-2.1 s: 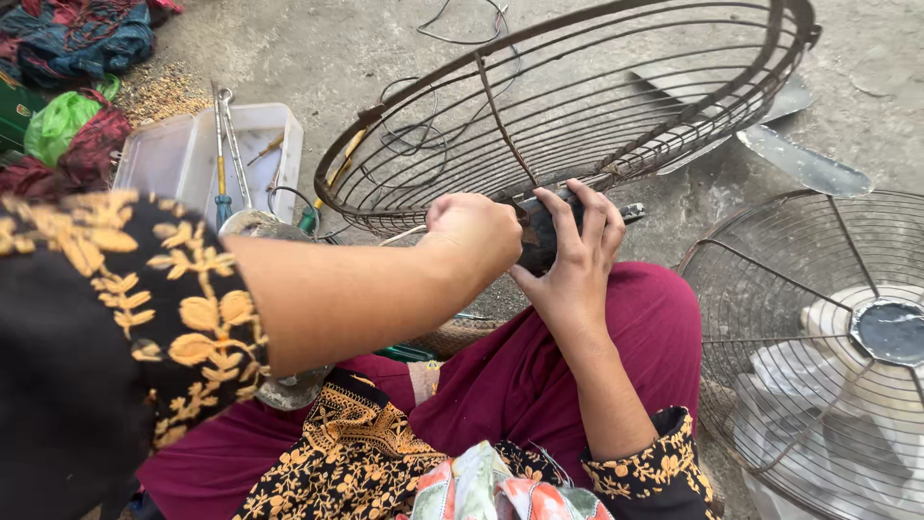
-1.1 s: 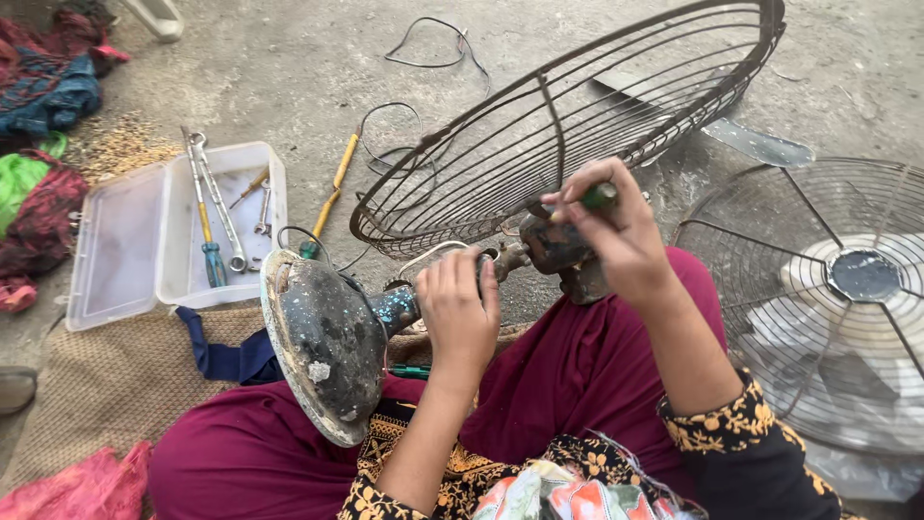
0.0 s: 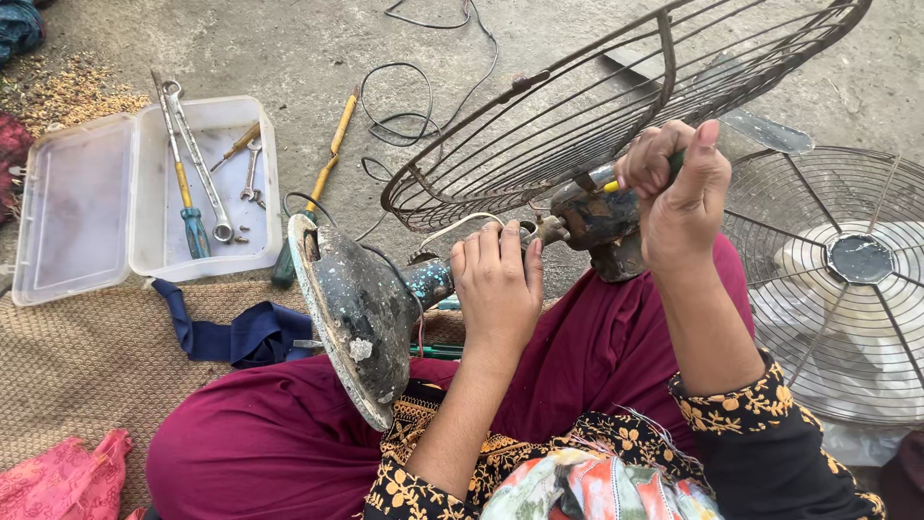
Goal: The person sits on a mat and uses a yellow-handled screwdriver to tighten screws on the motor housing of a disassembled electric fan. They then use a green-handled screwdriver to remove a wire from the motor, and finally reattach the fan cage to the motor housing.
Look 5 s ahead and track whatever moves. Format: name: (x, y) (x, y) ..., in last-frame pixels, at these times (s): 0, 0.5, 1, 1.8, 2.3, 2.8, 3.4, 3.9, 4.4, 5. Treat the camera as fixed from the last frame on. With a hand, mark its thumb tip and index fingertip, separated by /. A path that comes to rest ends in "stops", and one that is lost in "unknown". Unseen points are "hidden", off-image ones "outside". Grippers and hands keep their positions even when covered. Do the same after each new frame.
old metal table fan with rear wire cage: (585, 202) (594, 215) (576, 209) (645, 195) (609, 204) stops
small screwdriver with yellow shaft and green grip: (624, 182) (614, 174) (614, 183) (614, 198) (600, 205) (569, 208) (570, 213) (571, 218) hidden hidden
left hand: (538, 243)/(512, 222) (539, 241)/(511, 223) (543, 242)/(508, 224) (633, 186)/(616, 175) (586, 221)/(577, 212) (572, 224)/(551, 225) (565, 240)/(560, 230) (581, 226)/(569, 237) (564, 251)/(567, 240) (572, 277)/(561, 244)
right hand: (717, 133)/(659, 189) (605, 166)/(595, 207) (619, 160)/(626, 208) (661, 200)/(649, 179) (589, 270)/(640, 171) (581, 264)/(638, 167) (584, 252)/(635, 174) (586, 253)/(636, 177) (585, 251)/(636, 174) (583, 239)/(638, 171)

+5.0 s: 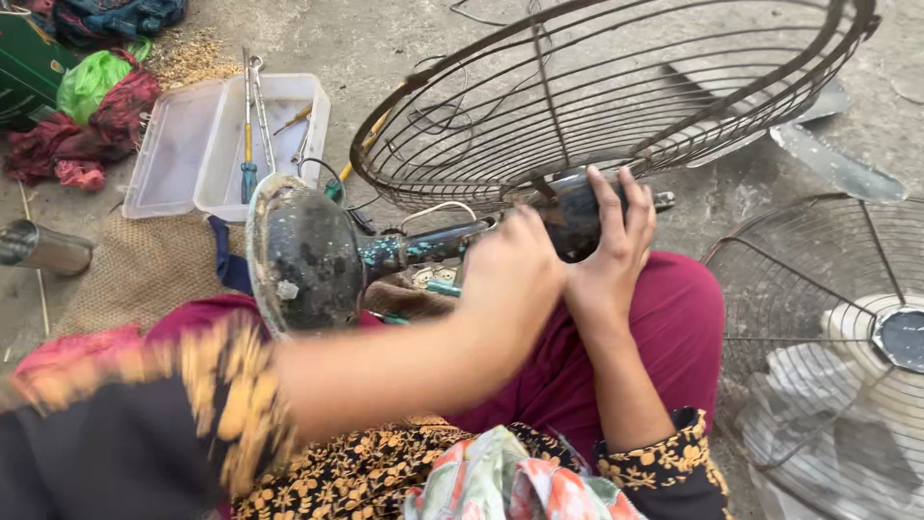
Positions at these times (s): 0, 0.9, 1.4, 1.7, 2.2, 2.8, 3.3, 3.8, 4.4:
old metal table fan with rear wire cage: (566, 202) (584, 205) (584, 205) (584, 205) (569, 191) (576, 199) (569, 197) (573, 201) (586, 204)
large screwdriver with translucent green handle: (393, 319) (428, 308) (451, 300) (443, 316) (358, 226) (436, 154) (380, 134) (379, 145) (348, 167)
left hand: (520, 270)/(517, 236) (423, 300)/(424, 289) (443, 316)/(449, 283) (486, 321)/(477, 306) (281, 228)/(398, 213) (392, 136)/(442, 139) (380, 123)/(432, 136) (400, 110)/(446, 150) (446, 181)/(363, 149)
right hand: (537, 233)/(594, 170) (430, 309)/(433, 304) (449, 296)/(461, 281) (469, 332)/(485, 304) (543, 249)/(581, 160) (551, 254)/(583, 175) (544, 256)/(578, 175) (547, 243)/(589, 187) (313, 201)/(283, 107)

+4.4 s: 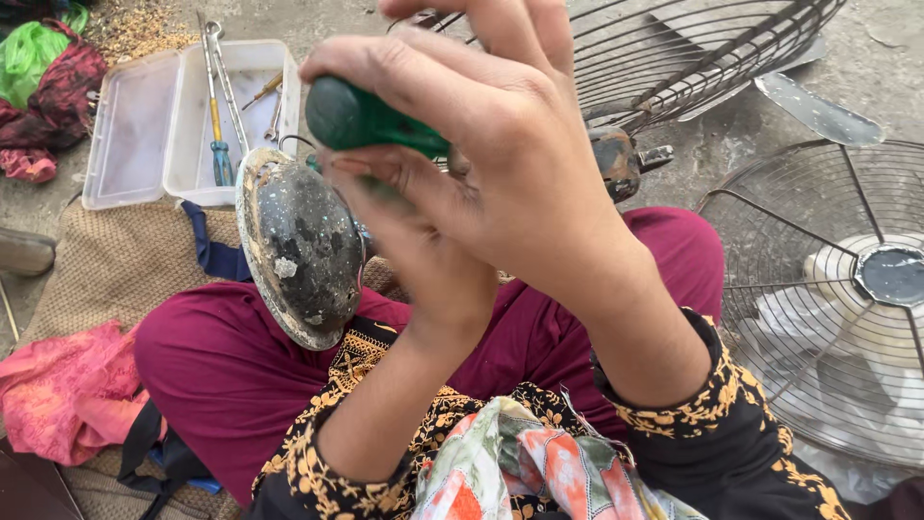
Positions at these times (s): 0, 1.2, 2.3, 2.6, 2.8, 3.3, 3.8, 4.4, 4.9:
old metal table fan with rear wire cage: (609, 156) (569, 167) (605, 154) stops
large screwdriver with translucent green handle: (390, 123) (448, 79) (458, 113) (433, 120) (454, 116) (455, 117) (436, 110) (451, 114) (423, 133)
left hand: (469, 140)/(386, 110) (473, 80)/(495, 110) outside/(368, 98) outside/(343, 90) outside/(350, 85) outside/(358, 76) outside/(360, 62) outside/(379, 57) outside/(347, 59)
right hand: (357, 158)/(335, 58) (536, 224)/(588, 132) (486, 140)/(488, 106) (481, 142)/(483, 110) (484, 137)/(489, 104) (488, 139)/(492, 106) (492, 140)/(494, 108) stops

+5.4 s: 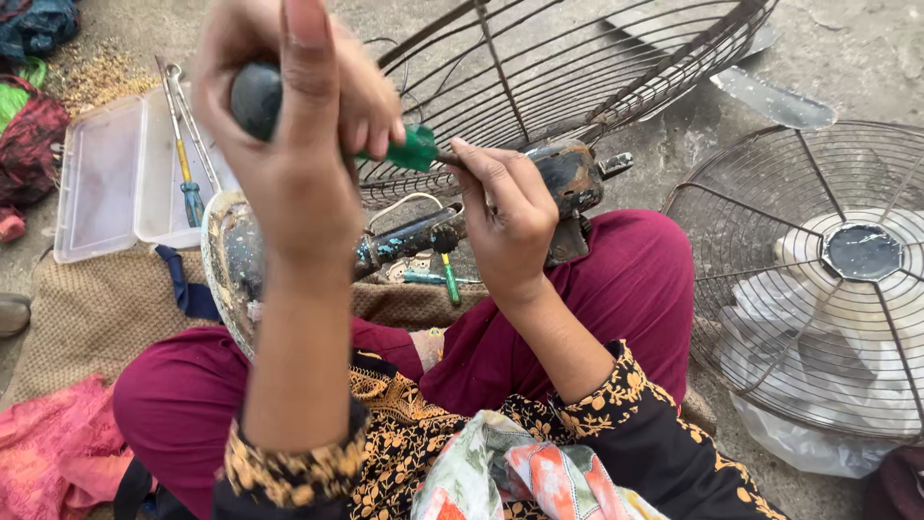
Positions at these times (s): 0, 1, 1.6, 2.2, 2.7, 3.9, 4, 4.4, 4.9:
old metal table fan with rear wire cage: (563, 173) (539, 177) (563, 166) (563, 166) (563, 166) (546, 166) (547, 167) (570, 167) (541, 179)
large screwdriver with translucent green handle: (409, 146) (435, 115) (410, 121) (417, 125) (384, 123) (440, 98) (446, 100) (452, 153) (396, 137)
left hand: (292, 37)/(311, 89) outside/(383, 59) (352, 12)/(324, 33) (336, 19)/(352, 74) outside/(292, 56) outside/(354, 58) outside/(355, 66) (383, 46)/(378, 124) outside/(311, 95)
right hand: (459, 166)/(460, 139) (508, 234)/(559, 141) (455, 151)/(457, 121) (460, 145)/(459, 119) (452, 150)/(452, 124) (505, 208)/(578, 139) (505, 207)/(578, 140) (490, 176)/(497, 145) (489, 209)/(577, 141)

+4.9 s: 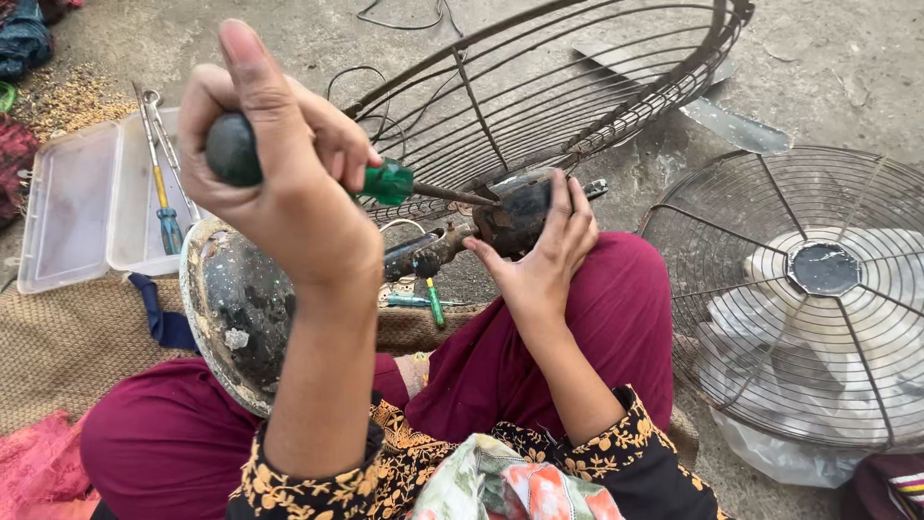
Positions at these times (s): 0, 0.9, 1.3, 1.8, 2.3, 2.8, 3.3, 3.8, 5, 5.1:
large screwdriver with translucent green handle: (378, 181) (378, 163) (390, 172) (545, 408) (512, 377) (487, 359) (505, 367) (486, 374) (394, 260) (394, 260)
left hand: (231, 49)/(292, 141) (296, 45)/(309, 89) (292, 53)/(327, 134) (574, 398)/(553, 379) (587, 366)/(530, 371) (605, 411)/(596, 407) (635, 455)/(600, 457) (564, 479)/(541, 465) (319, 258)/(336, 295) (320, 256)/(336, 295)
right hand: (470, 236)/(553, 169) (456, 190)/(460, 168) (459, 203)/(470, 177) (592, 211)/(574, 199) (513, 325)/(442, 308) (521, 279)/(446, 292) (441, 343)/(428, 302) (473, 315)/(467, 285) (447, 237)/(418, 204) (448, 237)/(418, 204)

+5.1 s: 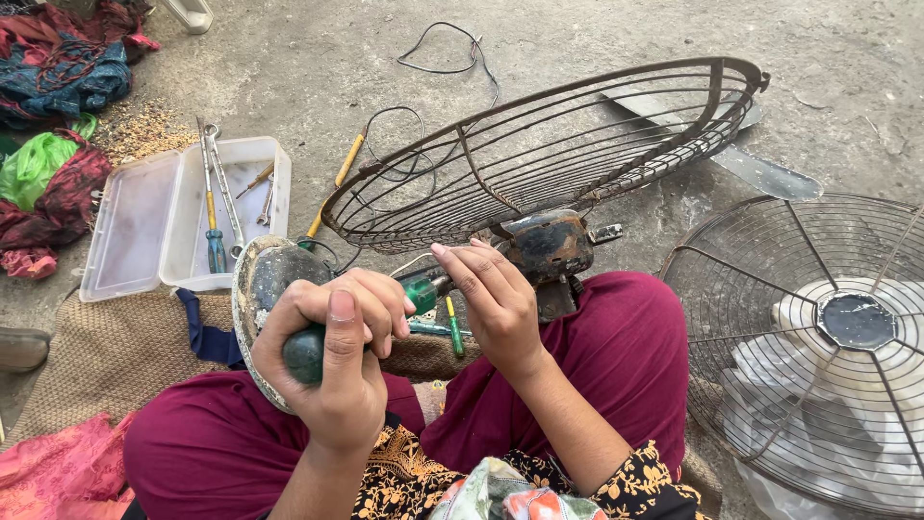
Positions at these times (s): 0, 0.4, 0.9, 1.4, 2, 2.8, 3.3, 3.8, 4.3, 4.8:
old metal table fan with rear wire cage: (541, 240) (541, 240) (541, 240) (541, 240) (532, 242) (524, 247) (523, 251) (527, 243) (530, 232) (525, 226)
large screwdriver with translucent green handle: (413, 296) (416, 294) (415, 292) (386, 287) (417, 259) (392, 299) (438, 306) (464, 311) (453, 295) (453, 295)
left hand: (346, 292)/(358, 328) (346, 290)/(359, 328) (346, 285)/(355, 324) (313, 268)/(322, 281) (298, 202)/(334, 255) (345, 262)/(355, 294) (528, 357)/(493, 336) (333, 336)/(296, 318) (407, 271)/(400, 245) (398, 261)/(402, 257)
right hand: (465, 275)/(439, 243) (468, 274)/(441, 242) (465, 271)/(441, 240) (450, 270)/(430, 242) (498, 289)/(554, 211) (497, 292)/(547, 218) (504, 294)/(559, 226) (465, 305)/(480, 278) (507, 291)/(580, 229) (520, 294)/(585, 216)

